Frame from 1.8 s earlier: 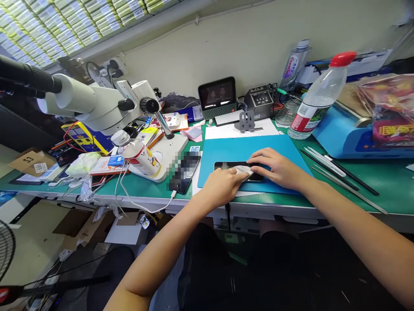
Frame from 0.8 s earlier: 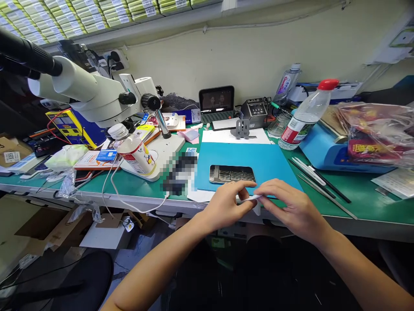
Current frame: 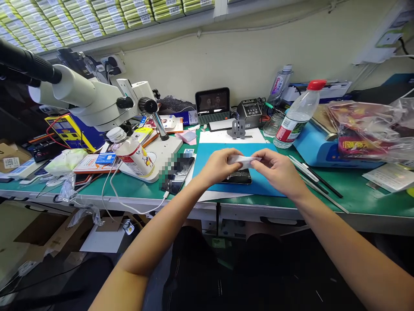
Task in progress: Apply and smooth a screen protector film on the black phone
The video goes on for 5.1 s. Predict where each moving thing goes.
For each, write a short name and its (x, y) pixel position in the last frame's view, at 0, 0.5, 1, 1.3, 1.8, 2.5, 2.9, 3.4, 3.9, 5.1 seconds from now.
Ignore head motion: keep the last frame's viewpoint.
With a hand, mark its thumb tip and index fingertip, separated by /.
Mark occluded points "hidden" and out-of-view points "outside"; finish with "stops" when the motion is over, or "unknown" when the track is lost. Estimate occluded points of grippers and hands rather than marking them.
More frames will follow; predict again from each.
white cleaning cloth: (243, 161) (239, 176) (239, 173) (238, 172) (236, 169) (235, 168) (235, 169) (233, 165) (233, 170) (230, 167)
left hand: (240, 165)/(243, 161) (243, 187)/(241, 178) (246, 195)/(244, 178) (245, 194)/(243, 175) (240, 186)/(243, 171) (240, 186)/(242, 171) (240, 187)/(241, 172) (237, 184)/(240, 170) (238, 185)/(240, 170) (238, 181)/(238, 170)
right hand: (252, 162)/(249, 163) (245, 183)/(239, 177) (250, 184)/(241, 178) (249, 184)/(239, 176) (247, 182)/(236, 173) (245, 179)/(237, 173) (244, 179)/(236, 173) (240, 176)/(233, 172) stops

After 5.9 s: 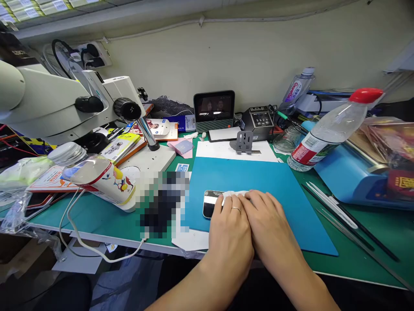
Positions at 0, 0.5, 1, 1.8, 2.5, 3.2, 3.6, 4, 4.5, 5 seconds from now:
white cleaning cloth: (234, 194) (237, 206) (234, 197) (233, 199) (233, 199) (236, 201) (237, 222) (221, 208) (247, 218) (250, 229)
left hand: (249, 223)/(244, 204) (247, 223)/(243, 203) (243, 225)/(242, 204) (243, 225)/(242, 203) (240, 225)/(240, 200) (242, 223)/(243, 203) (243, 246)/(244, 218) (213, 226)/(219, 203) (246, 243)/(246, 212) (255, 250)/(250, 218)
right hand: (249, 216)/(237, 207) (247, 215)/(236, 206) (245, 214)/(235, 208) (245, 213)/(235, 207) (244, 211)/(236, 207) (246, 211)/(238, 208) (248, 232)/(237, 216) (226, 225)/(215, 202) (261, 242)/(242, 214) (256, 253)/(241, 219)

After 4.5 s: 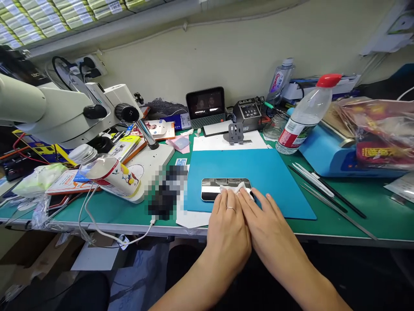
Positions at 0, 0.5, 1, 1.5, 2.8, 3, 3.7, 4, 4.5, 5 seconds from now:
black phone: (226, 189) (226, 189) (226, 189) (222, 191) (235, 179) (235, 181) (236, 184) stops
white cleaning cloth: (234, 189) (235, 196) (242, 198) (249, 207) stops
left hand: (239, 215)/(238, 191) (247, 218)/(241, 195) (214, 201)/(205, 176) (212, 198)/(205, 177) (252, 198)/(227, 158) (256, 204)/(229, 159) (256, 211)/(228, 161) stops
right hand: (252, 213)/(235, 192) (249, 223)/(234, 197) (245, 209)/(247, 189) (235, 180)/(235, 192) (238, 164)/(229, 165) (239, 165)/(230, 166) (239, 168)/(229, 168) (239, 168)/(230, 168) (240, 170)/(232, 169) (238, 170)/(228, 168)

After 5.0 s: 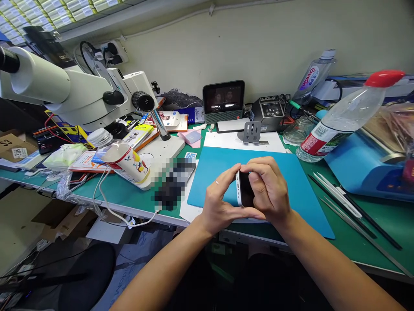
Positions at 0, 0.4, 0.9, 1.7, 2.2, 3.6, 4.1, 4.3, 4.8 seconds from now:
black phone: (245, 189) (245, 190) (244, 192) (246, 192) (248, 193) (242, 179) stops
white cleaning cloth: (268, 211) (268, 211) (268, 211) (268, 211) (268, 211) (268, 211) (268, 211) (268, 211) (256, 212)
clear screen protector film: hidden hidden hidden hidden hidden (279, 158) (258, 159) stops
left hand: (267, 222)/(241, 164) (268, 227)/(243, 166) (274, 230)/(248, 170) (271, 227)/(247, 170) (268, 218)/(244, 172) (228, 191)/(229, 161) (229, 190)/(229, 164) (230, 189)/(229, 163) (231, 191)/(232, 167)
right hand: (252, 173)/(241, 170) (249, 175)/(241, 173) (249, 179)/(243, 174) (259, 183)/(249, 174) (282, 187)/(254, 167) (286, 156)/(305, 132) (267, 166)/(275, 149) (270, 170)/(277, 155) (260, 234)/(251, 218)

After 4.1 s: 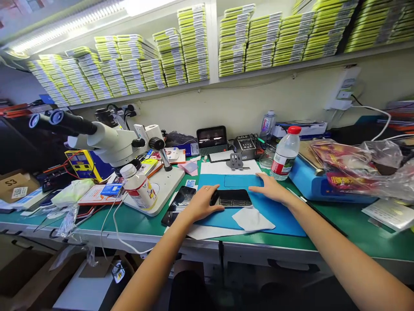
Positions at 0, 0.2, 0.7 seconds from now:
right hand: (248, 185)/(253, 172) (250, 188)/(254, 177) (250, 237)/(243, 228)

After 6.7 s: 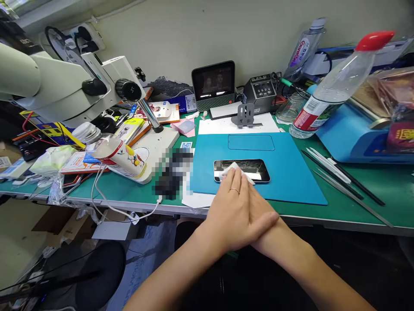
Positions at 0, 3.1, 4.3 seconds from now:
white cleaning cloth: (235, 171) (215, 161) (222, 168)
left hand: (279, 212)/(247, 174) (256, 177)/(235, 158) (240, 188)/(229, 165)

